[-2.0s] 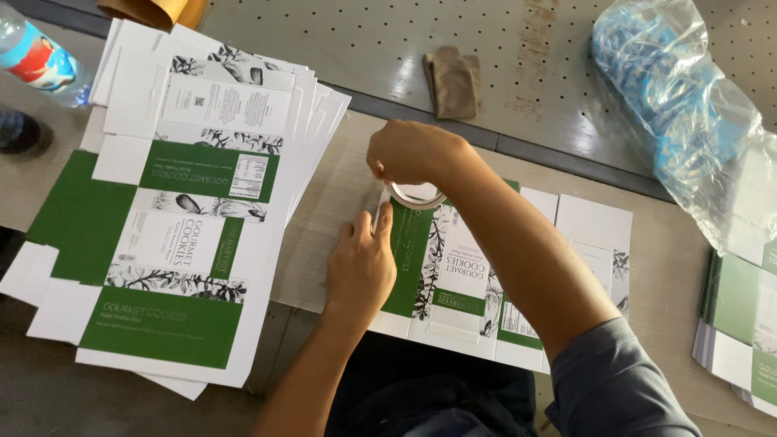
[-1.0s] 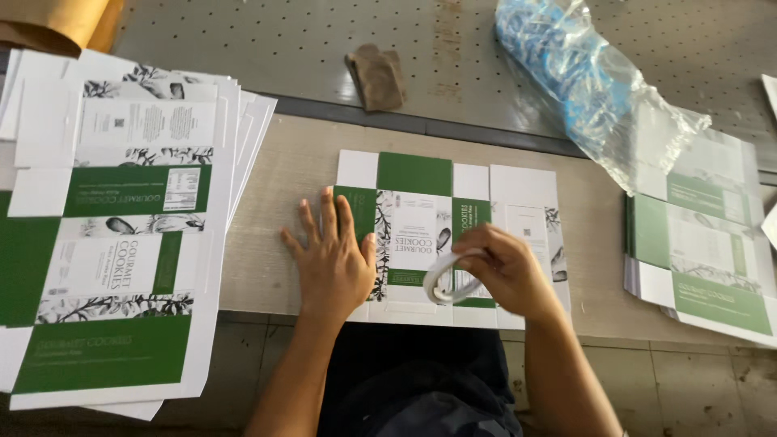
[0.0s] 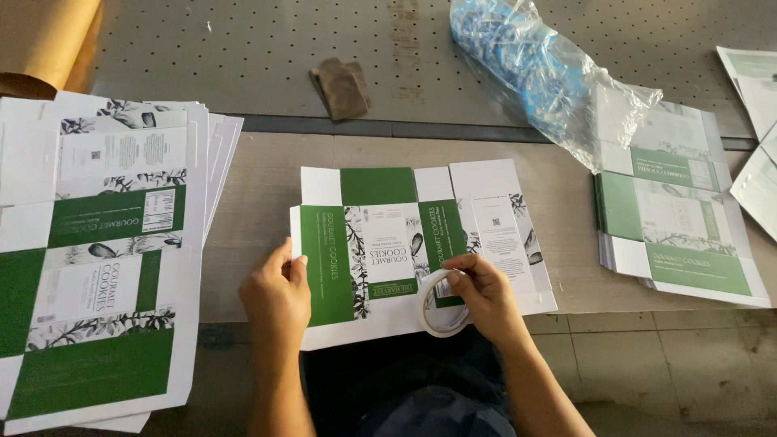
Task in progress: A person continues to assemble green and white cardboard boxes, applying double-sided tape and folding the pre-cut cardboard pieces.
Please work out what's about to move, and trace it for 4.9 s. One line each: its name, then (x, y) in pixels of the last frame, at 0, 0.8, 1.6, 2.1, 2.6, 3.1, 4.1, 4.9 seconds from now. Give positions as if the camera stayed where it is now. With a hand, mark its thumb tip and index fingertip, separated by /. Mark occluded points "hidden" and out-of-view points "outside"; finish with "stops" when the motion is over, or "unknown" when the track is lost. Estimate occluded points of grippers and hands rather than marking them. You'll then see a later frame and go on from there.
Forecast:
white double-sided tape roll: (446, 303) (444, 298) (452, 279) (463, 289) stops
flat green and white cookie box: (419, 252) (424, 249) (391, 85) (384, 59) (385, 68) stops
left hand: (301, 259)/(290, 243) (318, 280)/(299, 245) (396, 177)/(368, 151) (411, 131)/(425, 138) (416, 137)/(422, 147) (440, 287)/(439, 272) (376, 372)/(361, 329) (492, 392)/(494, 383)
right hand: (450, 273)/(444, 265) (454, 271)/(442, 264) (483, 269)/(476, 258) (491, 278)/(483, 267) (484, 278)/(474, 268) (488, 278)/(475, 268) stops

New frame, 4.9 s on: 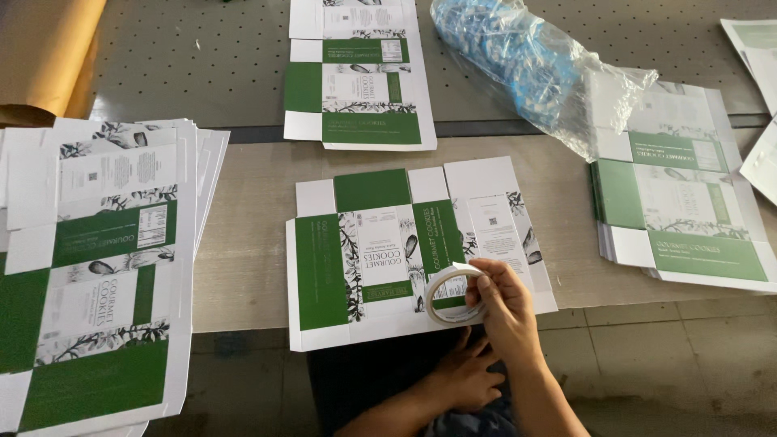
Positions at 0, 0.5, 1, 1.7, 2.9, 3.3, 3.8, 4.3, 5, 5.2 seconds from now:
white double-sided tape roll: (456, 296) (448, 308) (429, 327) (398, 330) (408, 349) (416, 343) (452, 340) (453, 343) (502, 387) (562, 334)
left hand: (497, 394)/(499, 384) (415, 380)/(416, 363) (356, 330)/(359, 317) (366, 322)/(366, 323) (358, 305)/(359, 301) (360, 304)/(359, 299) (361, 306)/(360, 298) (390, 308)/(388, 286) (415, 302)/(394, 280) (439, 297)/(436, 277)
right hand: (483, 276)/(468, 266) (469, 286)/(454, 276) (434, 306)/(421, 302) (397, 315)/(385, 316) (387, 307)/(387, 309) (398, 310)/(388, 299) (431, 311)/(407, 310) (427, 314)/(410, 314) (484, 357)/(469, 346) (551, 311)/(539, 304)

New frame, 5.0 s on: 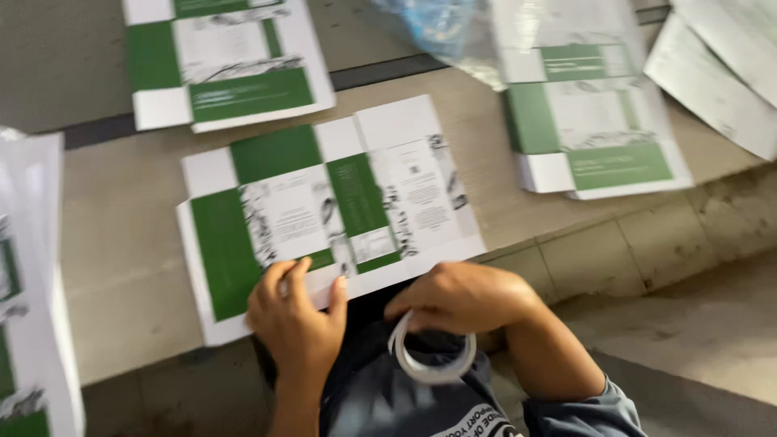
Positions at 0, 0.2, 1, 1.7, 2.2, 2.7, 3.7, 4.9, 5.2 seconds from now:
white double-sided tape roll: (433, 348) (489, 278) (479, 273) (514, 260) (516, 262) (520, 259) (444, 159) (463, 149) (462, 149)
left hand: (337, 279)/(308, 263) (361, 268)/(353, 248) (420, 251)/(407, 230) (425, 251)/(407, 230) (427, 250)/(418, 222) (463, 241)/(452, 207) (371, 149)/(372, 141) (384, 142)/(372, 136) (383, 144)/(372, 135)
right hand: (411, 323)/(397, 314) (476, 257)/(464, 251) (451, 243)/(443, 247) (487, 238)/(466, 245) (485, 241)/(467, 247) (503, 232)/(496, 231) (416, 135)/(406, 136) (422, 137)/(439, 136) (421, 139)/(437, 135)

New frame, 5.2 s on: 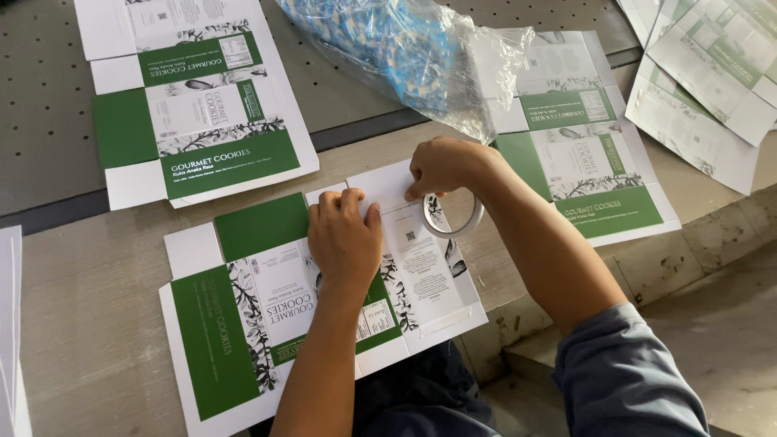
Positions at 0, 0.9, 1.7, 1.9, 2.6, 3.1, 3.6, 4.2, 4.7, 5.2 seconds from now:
white double-sided tape roll: (452, 206) (472, 216) (319, 313) (252, 363) (200, 398) (200, 398) (205, 397) (181, 344) (192, 298) (198, 296)
left hand: (372, 208)/(359, 199) (418, 194)/(387, 175) (257, 381)/(252, 366) outside outside outside outside outside/(186, 431) stops
right hand: (410, 199)/(426, 193) (445, 195)/(441, 195) (278, 311)/(287, 309) (208, 381)/(225, 381) (160, 411)/(178, 415) (157, 419)/(179, 418) (159, 416)/(180, 414) (147, 390)/(153, 370) (163, 330)/(165, 306) (173, 322)/(172, 295)

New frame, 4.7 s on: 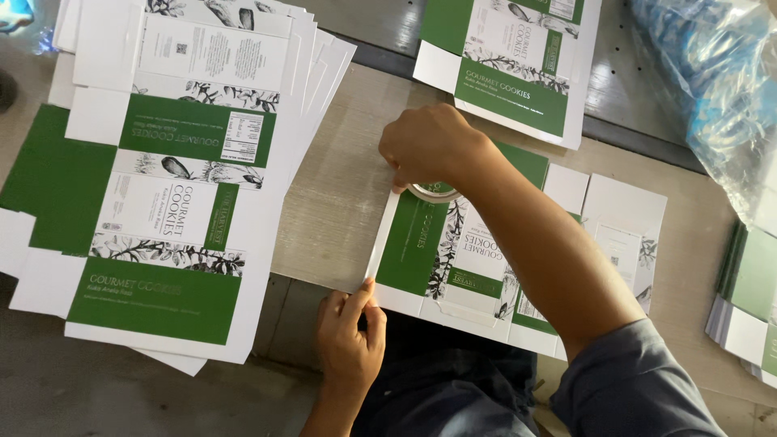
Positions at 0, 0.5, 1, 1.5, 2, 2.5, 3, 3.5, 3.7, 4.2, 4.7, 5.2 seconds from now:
white double-sided tape roll: (435, 182) (431, 183) (426, 189) (445, 152) (435, 153) (387, 122) (556, 292) (547, 326) (546, 331) (545, 328) (543, 331) (668, 424)
flat green and white cookie box: (512, 245) (512, 245) (512, 245) (512, 245) (512, 245) (512, 245) (512, 245) (512, 245) (512, 245) (519, 271) (540, 280) (534, 160)
left hand: (367, 300)/(371, 281) (366, 299)/(369, 280) (385, 268)/(379, 263) (396, 205)/(400, 184) (395, 207)/(399, 178) (401, 210)/(400, 181) (446, 239)/(417, 186) (435, 247)/(408, 198) (423, 259)/(403, 209) (395, 245)/(381, 218) (407, 267)/(401, 216) (373, 234)/(354, 206)
right hand: (395, 191)/(411, 174) (398, 190)/(414, 169) (395, 191)/(403, 166) (406, 147)/(402, 137) (399, 140)/(390, 136) (362, 106)/(366, 104) (557, 266)/(546, 250) (569, 303)/(554, 286) (569, 307)/(556, 290) (569, 307)/(554, 293) (566, 309)/(549, 296) (730, 421)/(698, 392)

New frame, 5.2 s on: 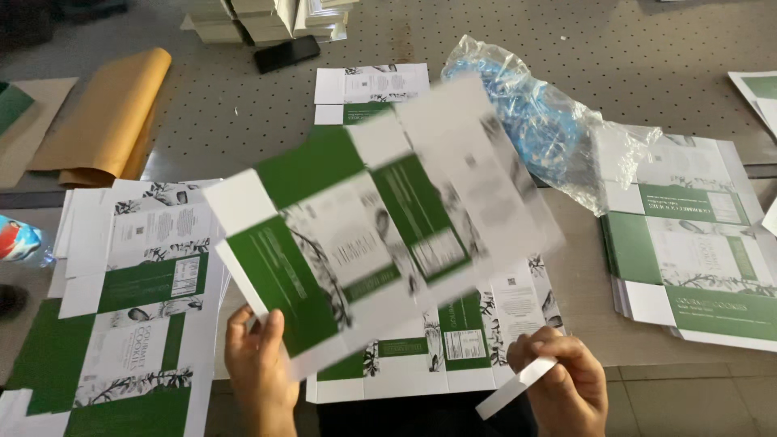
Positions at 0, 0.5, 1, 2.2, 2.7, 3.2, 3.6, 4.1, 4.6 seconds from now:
white double-sided tape roll: (516, 387) (488, 367) (464, 383) (415, 395) (414, 394) (463, 390) (464, 391) (462, 391) outside
flat green and white cookie box: (386, 225) (371, 140) stops
left hand: (279, 315)/(268, 300) (394, 194)/(398, 195) (389, 402)/(384, 354) (365, 354)/(364, 351) (375, 351)/(364, 349) (375, 351)/(365, 350) (375, 352)/(364, 350) (412, 357)/(404, 327) (419, 355)/(402, 324)
right hand: (552, 366)/(529, 353) (525, 354)/(507, 347) (493, 363)/(478, 356) (394, 348)/(397, 354) (398, 351)/(389, 346) (442, 362)/(422, 362) (440, 362)/(421, 363) (443, 364)/(426, 360) (476, 408)/(463, 406)

